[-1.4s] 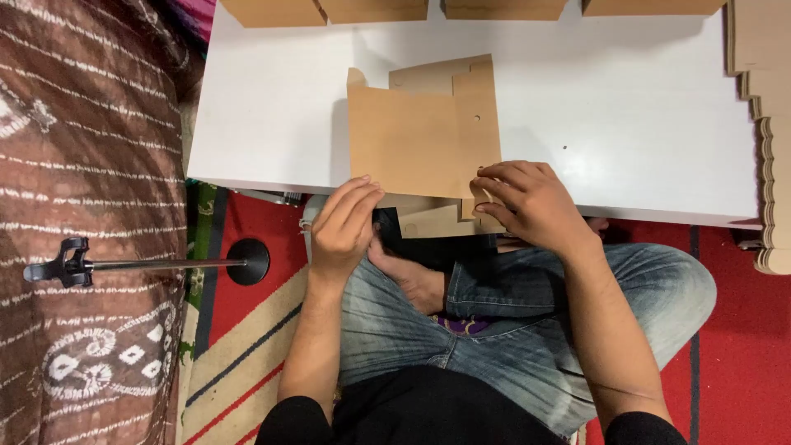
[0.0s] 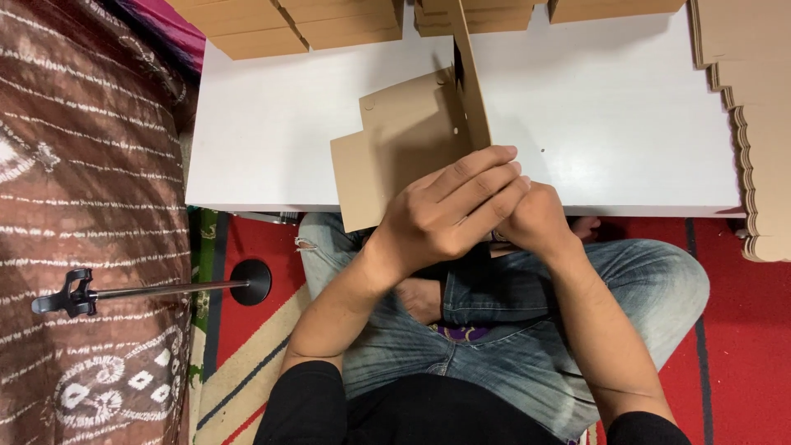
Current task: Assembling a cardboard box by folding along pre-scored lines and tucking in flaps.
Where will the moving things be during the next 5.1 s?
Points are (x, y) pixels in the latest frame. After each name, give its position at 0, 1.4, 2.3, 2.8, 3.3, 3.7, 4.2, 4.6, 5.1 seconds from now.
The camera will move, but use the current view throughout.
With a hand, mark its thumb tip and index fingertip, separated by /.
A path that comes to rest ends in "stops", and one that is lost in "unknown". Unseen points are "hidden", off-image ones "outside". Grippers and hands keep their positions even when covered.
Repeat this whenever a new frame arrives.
brown die-cut cardboard box blank: (433, 142) (423, 157) (407, 164) (418, 163) (423, 166) (420, 169) (437, 153) (437, 157) (428, 153)
left hand: (514, 188)/(525, 181) (411, 94)/(412, 79) (465, 82)/(441, 84) (436, 79)/(445, 68) (465, 99)/(446, 77) (442, 97)/(444, 94) (482, 86)/(463, 63) (481, 92)/(463, 87) (472, 87)/(459, 83)
right hand: (495, 197)/(503, 190) (490, 193)/(482, 148) (484, 196)/(478, 163) (473, 177)/(468, 171) (474, 172)/(472, 167) (498, 178)/(478, 157) (499, 182)/(481, 155) (506, 201)/(473, 166) (463, 211)/(459, 176)

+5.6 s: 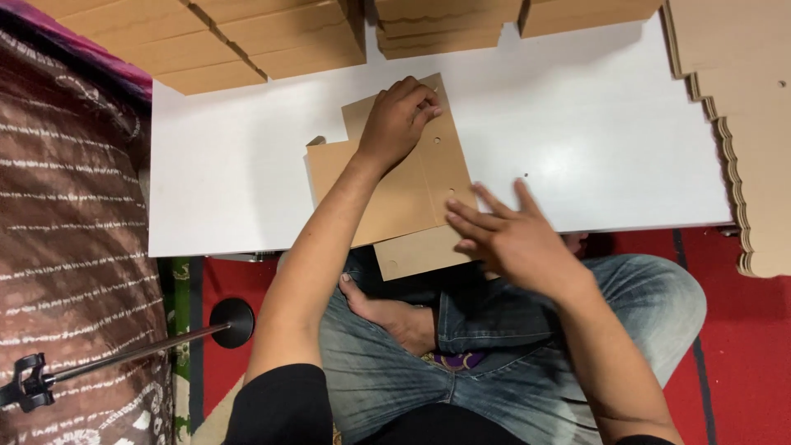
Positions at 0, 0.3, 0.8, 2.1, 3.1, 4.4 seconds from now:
brown die-cut cardboard box blank: (398, 183) (393, 183) (393, 186) (396, 166) (395, 179) (398, 178)
left hand: (435, 109)/(434, 109) (451, 124)/(435, 113) (444, 112)/(429, 102) (454, 156)/(454, 119) (438, 153)/(438, 119) (447, 152)/(432, 116)
right hand: (465, 252)/(447, 215) (458, 246)/(443, 218) (452, 238)/(439, 219) (441, 264)/(431, 244) (449, 178)/(452, 146) (445, 208)/(456, 162)

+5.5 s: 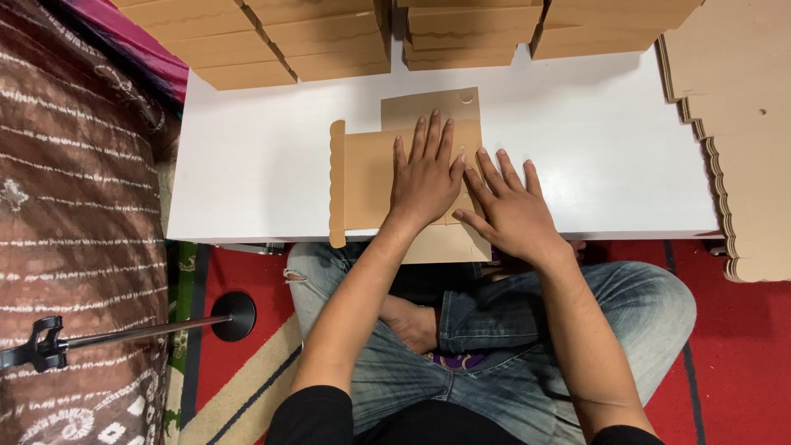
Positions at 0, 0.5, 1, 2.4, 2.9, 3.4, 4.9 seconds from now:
left hand: (462, 157)/(451, 124) (461, 221)/(459, 151) (456, 236)/(461, 135) (460, 203)/(470, 136) (464, 189)/(472, 132) (453, 210)/(474, 129) (443, 188)/(473, 117)
right hand: (454, 212)/(465, 169) (451, 225)/(468, 168) (464, 228)/(472, 171) (465, 222)/(475, 185) (469, 216)/(476, 182) (470, 199)/(473, 165) (475, 203)/(482, 179)

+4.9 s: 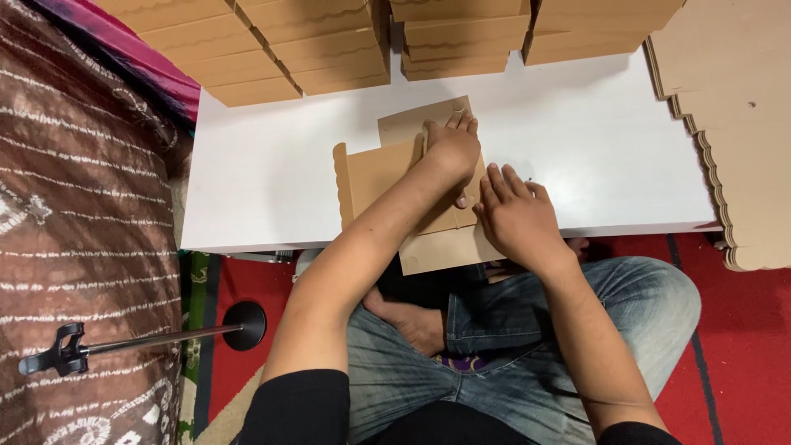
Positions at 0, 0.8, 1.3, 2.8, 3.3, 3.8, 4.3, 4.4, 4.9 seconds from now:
left hand: (448, 192)/(474, 123) (469, 216)/(471, 120) (467, 215)/(472, 120) (479, 170)/(476, 135) (460, 153)/(468, 143) (450, 147)/(450, 133) stops
right hand: (479, 204)/(484, 182) (472, 237)/(486, 211) (451, 249)/(464, 219) (480, 235)/(478, 214) (483, 212)/(480, 184) (478, 199)/(473, 172) (478, 200)/(473, 171) (478, 203)/(471, 174) (455, 162)/(455, 137)

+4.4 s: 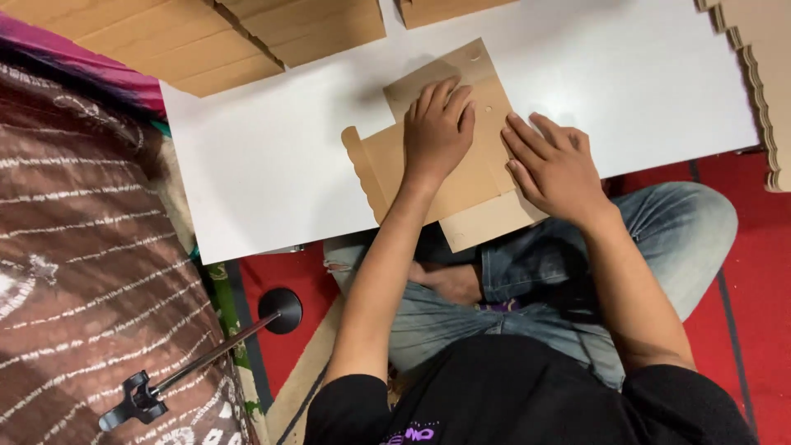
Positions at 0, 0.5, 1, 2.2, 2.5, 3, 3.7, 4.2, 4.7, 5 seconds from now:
left hand: (471, 105)/(469, 91) (467, 101)/(468, 89) (468, 105)/(465, 89) (454, 99)/(456, 93) stops
right hand: (512, 163)/(500, 131) (478, 119)/(474, 88) (480, 118)/(472, 96) (472, 129)/(469, 94) (482, 172)/(477, 129) (489, 204)/(489, 161) (482, 106)/(491, 71) (484, 102)/(490, 72) (471, 103)/(490, 69) (463, 120)/(461, 86)

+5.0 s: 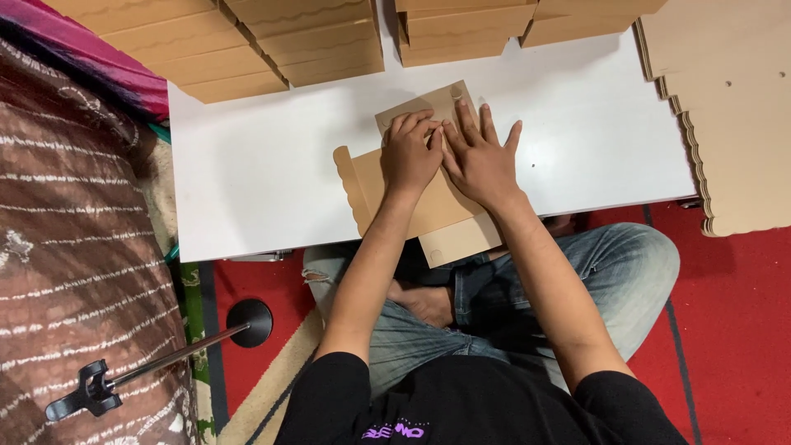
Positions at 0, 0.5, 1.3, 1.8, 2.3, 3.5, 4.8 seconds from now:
brown die-cut cardboard box blank: (428, 176) (427, 176) (428, 176) (429, 175) (428, 176) (430, 178) (449, 229)
left hand: (440, 131)/(439, 126) (438, 130)/(437, 128) (437, 131)/(437, 128) (438, 132)/(438, 128) (439, 129)/(437, 126) (443, 134)/(435, 128) (396, 192)/(400, 191)
right hand: (443, 152)/(444, 123) (449, 183)/(450, 155) (490, 232)/(489, 207) (469, 168)/(470, 143) (461, 146)/(463, 115) (490, 247)/(485, 206) (530, 206)/(522, 184)

